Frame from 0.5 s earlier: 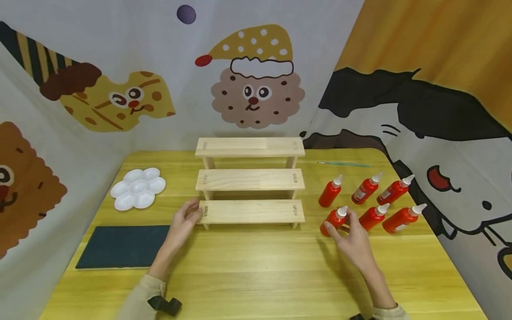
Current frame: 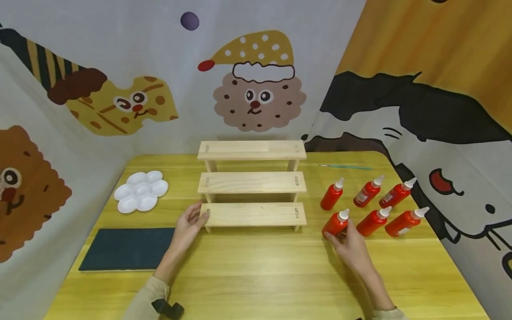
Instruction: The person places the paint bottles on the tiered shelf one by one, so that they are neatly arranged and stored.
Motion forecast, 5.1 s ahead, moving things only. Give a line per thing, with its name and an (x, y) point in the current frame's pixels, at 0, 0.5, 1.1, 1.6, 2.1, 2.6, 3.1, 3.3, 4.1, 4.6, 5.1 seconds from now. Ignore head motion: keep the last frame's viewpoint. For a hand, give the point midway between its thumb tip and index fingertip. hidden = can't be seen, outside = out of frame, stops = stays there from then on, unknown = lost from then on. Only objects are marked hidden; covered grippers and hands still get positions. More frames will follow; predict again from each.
red paint bottle with white nozzle: (335, 224) (334, 223) (324, 201) (297, 166) (259, 137) (222, 128) (215, 132) stops
right hand: (334, 228) (333, 228) (321, 207) (292, 170) (254, 142) (220, 133) (215, 137) (215, 139) (251, 144) (286, 160) (345, 179)

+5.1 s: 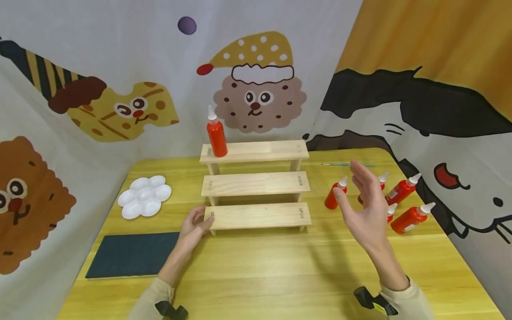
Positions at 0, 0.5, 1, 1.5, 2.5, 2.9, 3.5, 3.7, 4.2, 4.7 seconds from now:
red paint bottle with white nozzle: (386, 217) (386, 217) (386, 217) (374, 219) (379, 214) (380, 203) (356, 175) (340, 163) (298, 141) (260, 131)
right hand: (347, 179) (401, 195) (392, 209) (373, 224) (379, 219) (378, 203) (351, 174) (335, 165) (294, 146) (259, 136)

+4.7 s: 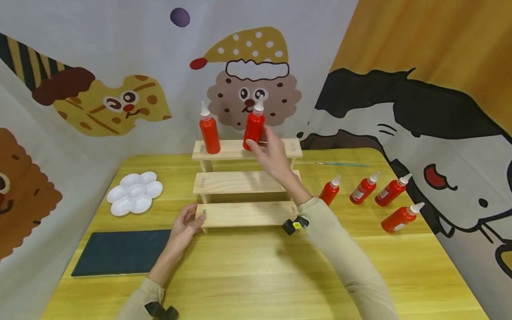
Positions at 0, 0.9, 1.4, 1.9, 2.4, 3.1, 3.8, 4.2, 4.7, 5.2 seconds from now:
red paint bottle with white nozzle: (399, 219) (399, 219) (399, 219) (399, 219) (399, 219) (399, 219) (400, 218) (400, 209) (403, 205) (373, 175)
right hand: (253, 133) (257, 135) (294, 141) (343, 155) (395, 175) (415, 209) (401, 218) (401, 207) (404, 202) (367, 173)

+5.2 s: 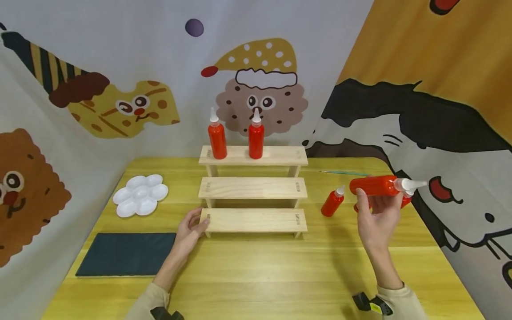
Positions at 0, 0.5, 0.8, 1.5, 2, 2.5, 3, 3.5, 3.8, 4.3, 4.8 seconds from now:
red paint bottle with white nozzle: (378, 186) (336, 155) (315, 144) (292, 138) stops
right hand: (372, 183) (329, 156) (311, 147) (290, 142) (289, 142) (312, 144) (340, 156) (351, 177) (344, 190) (337, 203) (335, 207)

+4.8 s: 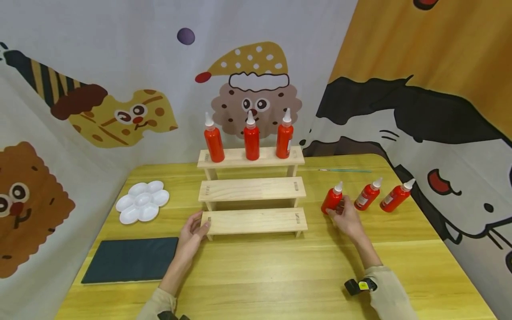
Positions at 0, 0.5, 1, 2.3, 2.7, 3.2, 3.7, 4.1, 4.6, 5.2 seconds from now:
red paint bottle with white nozzle: (332, 199) (332, 199) (335, 187) (269, 166) (239, 170) (218, 173) (216, 175) stops
right hand: (334, 205) (333, 200) (333, 189) (263, 171) (235, 177) (217, 179) (217, 182) (230, 183) (265, 175) (314, 167)

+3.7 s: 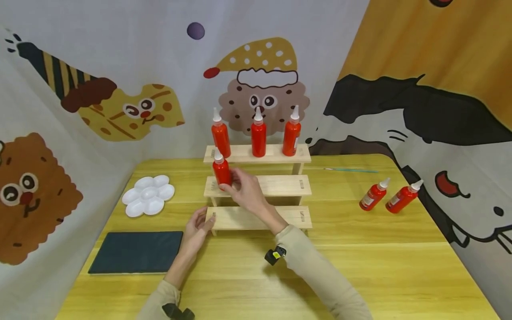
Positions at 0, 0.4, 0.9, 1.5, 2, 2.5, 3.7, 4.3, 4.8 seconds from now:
red paint bottle with white nozzle: (373, 196) (373, 196) (373, 196) (373, 196) (373, 196) (373, 196) (377, 193) (374, 185) (363, 178)
right hand: (223, 179) (236, 180) (272, 173) (321, 166) (364, 170) (390, 181) (374, 196) (368, 187) (355, 181)

